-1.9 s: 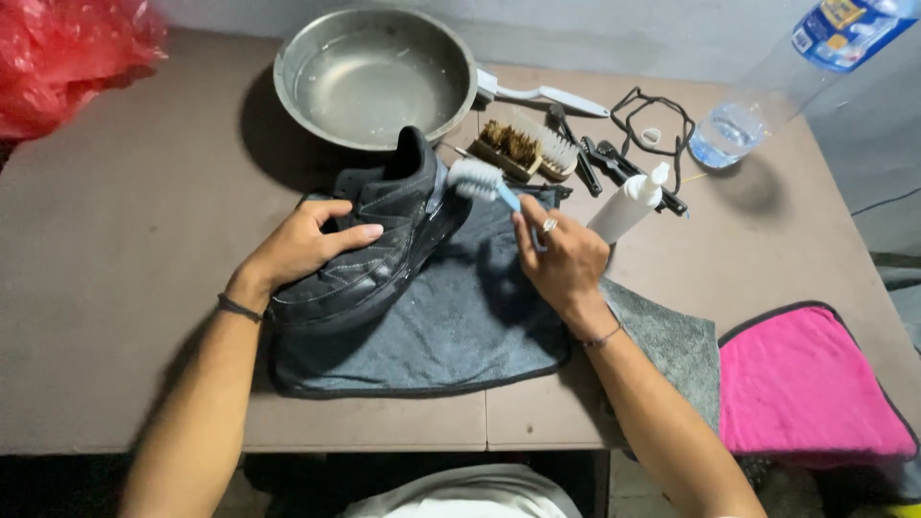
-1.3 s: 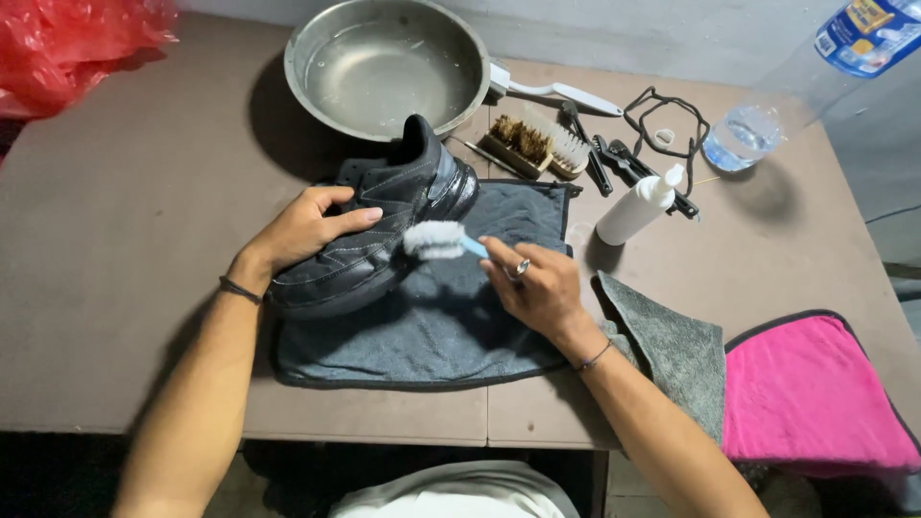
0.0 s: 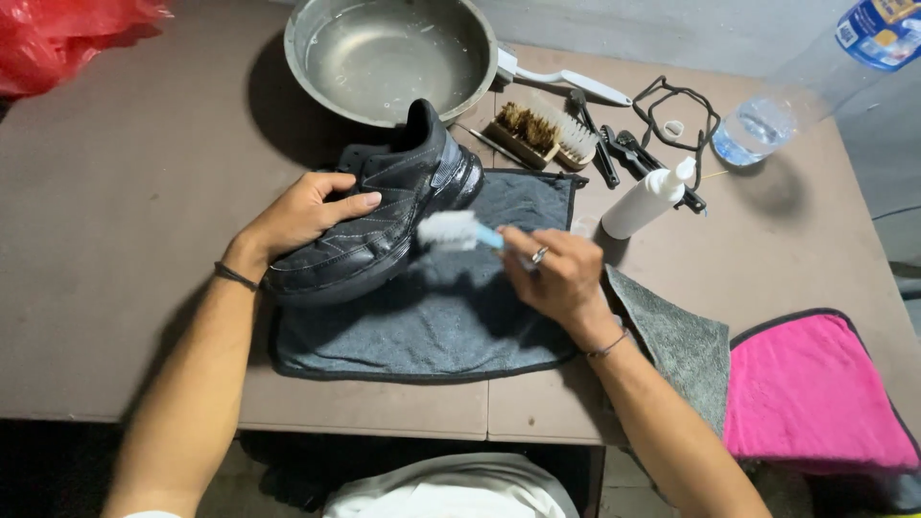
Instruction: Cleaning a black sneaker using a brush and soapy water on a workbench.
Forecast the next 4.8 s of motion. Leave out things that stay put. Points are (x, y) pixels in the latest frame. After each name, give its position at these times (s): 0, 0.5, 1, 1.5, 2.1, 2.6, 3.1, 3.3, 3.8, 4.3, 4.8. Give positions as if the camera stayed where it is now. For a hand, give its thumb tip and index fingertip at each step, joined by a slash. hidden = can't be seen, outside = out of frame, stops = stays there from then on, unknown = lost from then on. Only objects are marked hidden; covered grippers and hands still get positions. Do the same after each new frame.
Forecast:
light blue brush with white bristles: (486, 236) (509, 216) (498, 223) (471, 252) (480, 243) (515, 193) (486, 236) (519, 192) (512, 199) (522, 177) (526, 186)
right hand: (505, 250)/(503, 236) (518, 236)/(515, 219) (506, 237)/(504, 215) (478, 264)/(475, 243) (491, 256)/(486, 235) (519, 210)/(520, 190) (492, 247)/(488, 226) (519, 204)/(523, 197) (513, 213)/(517, 195) (530, 197)/(532, 175) (537, 207)/(533, 182)

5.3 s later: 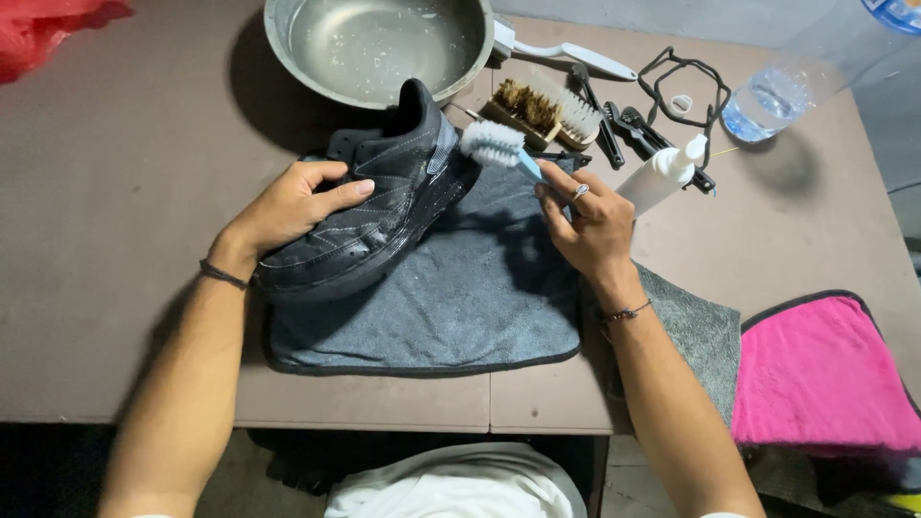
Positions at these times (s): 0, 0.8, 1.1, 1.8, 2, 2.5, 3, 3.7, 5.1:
black sneaker: (371, 203) (373, 198) (375, 202) (391, 163) (393, 166) (396, 167) (412, 193) (405, 183) (326, 140)
light blue brush with white bristles: (530, 167) (535, 160) (531, 164) (470, 238) (469, 237) (485, 220) (436, 285) (436, 282) (434, 275)
left hand: (373, 193)/(362, 210) (378, 189)/(366, 207) (380, 195)/(364, 214) (377, 174)/(357, 197) (375, 179)/(351, 202) (380, 186)/(369, 198) (400, 195)/(387, 200) (398, 192)/(383, 198) (313, 164)/(314, 178)
right hand: (542, 188)/(539, 163) (548, 186)/(544, 160) (545, 191)/(539, 164) (486, 255)/(476, 230) (482, 248)/(477, 226) (494, 236)/(493, 211) (444, 291)/(436, 273) (444, 290)/(440, 272) (444, 283)/(446, 267)

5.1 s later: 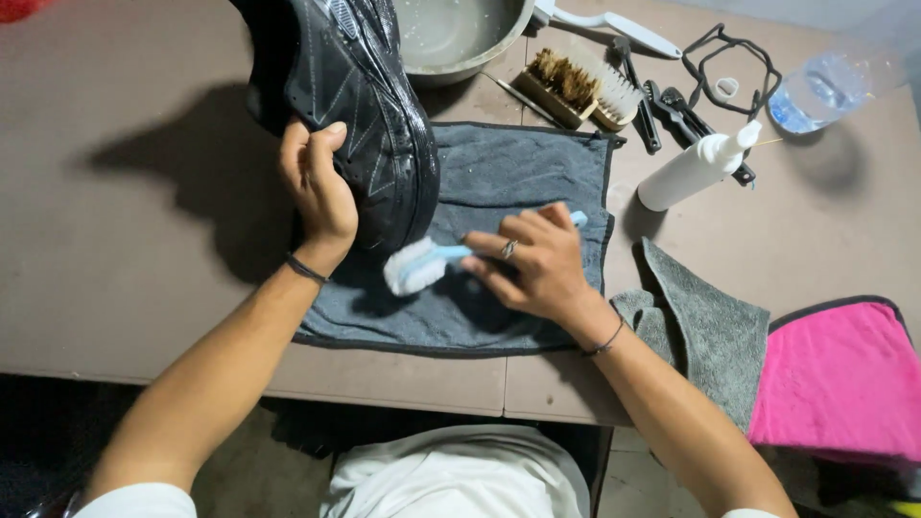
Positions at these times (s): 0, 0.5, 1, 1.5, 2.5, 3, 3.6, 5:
black sneaker: (350, 104) (357, 97) (346, 95) (354, 91) (351, 91) (353, 94) (354, 89) (346, 84)
light blue brush with white bristles: (456, 253) (462, 250) (455, 258) (469, 238) (481, 224) (495, 205) (472, 246) (507, 203)
left hand: (334, 128)/(335, 143) (345, 119)/(344, 124) (354, 90)/(316, 82) (377, 107)/(353, 100) (375, 107)/(356, 101) (374, 107)/(359, 105) (382, 110)/(366, 109) (374, 112)/(360, 109)
right hand: (467, 262)/(469, 246) (472, 258)/(474, 241) (462, 264)/(464, 247) (477, 247)/(479, 229) (486, 238)/(491, 219) (499, 221)/(508, 200) (482, 244)/(490, 224) (500, 221)/(505, 192)

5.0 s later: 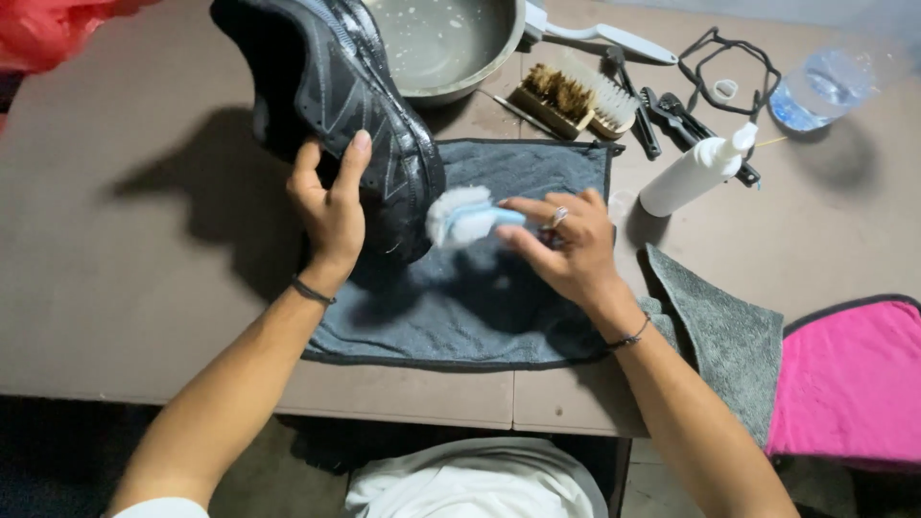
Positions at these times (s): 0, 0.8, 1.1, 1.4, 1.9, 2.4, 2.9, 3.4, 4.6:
light blue brush with white bristles: (504, 217) (496, 214) (495, 217) (471, 259) (495, 218) (501, 206) (479, 238) (452, 257) (459, 262)
left hand: (370, 137)/(357, 134) (369, 135)/(358, 137) (371, 135)/(362, 138) (368, 136)/(358, 136) (371, 140)/(361, 139) (369, 136)/(357, 138) (370, 157)/(356, 150) (358, 143)/(359, 151) (367, 141)/(359, 144)
right hand: (498, 235)/(501, 206) (495, 232)/(503, 208) (488, 243)/(494, 219) (472, 270)/(481, 248) (490, 231)/(496, 210) (502, 222)/(505, 194) (481, 247)/(479, 221) (473, 267)/(451, 243) (474, 269)/(461, 246)

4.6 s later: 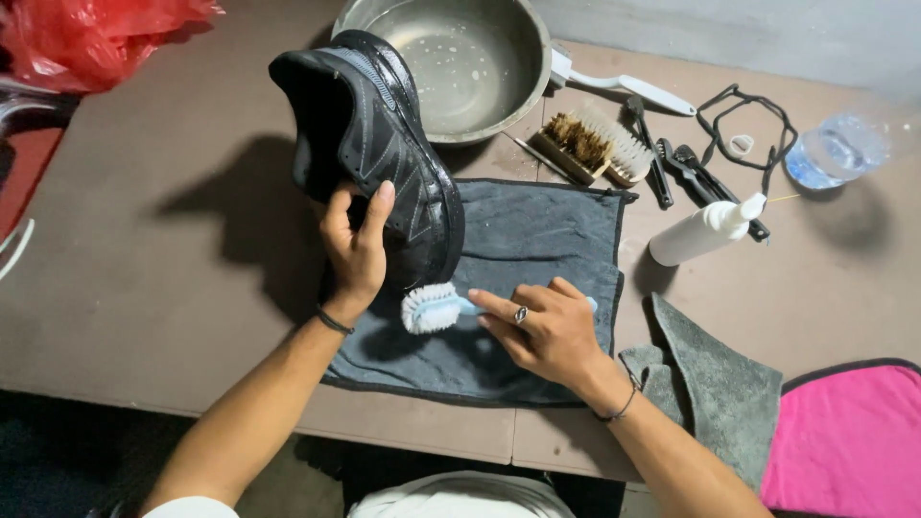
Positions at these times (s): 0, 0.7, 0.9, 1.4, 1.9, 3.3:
black sneaker: (377, 158) (377, 152) (379, 160) (376, 160) (381, 159) (430, 188)
light blue brush with white bristles: (469, 307) (506, 266) (511, 264) (512, 255) (472, 310) (525, 269)
left hand: (392, 188)/(385, 189) (394, 193)/(380, 192) (394, 191)/(383, 191) (396, 190)/(384, 192) (396, 189)/(382, 191) (418, 223)/(415, 229)
right hand: (483, 314)/(472, 292) (519, 287)/(509, 254) (524, 288)/(511, 257) (521, 275)/(512, 251) (487, 320)/(473, 302) (536, 280)/(527, 256)

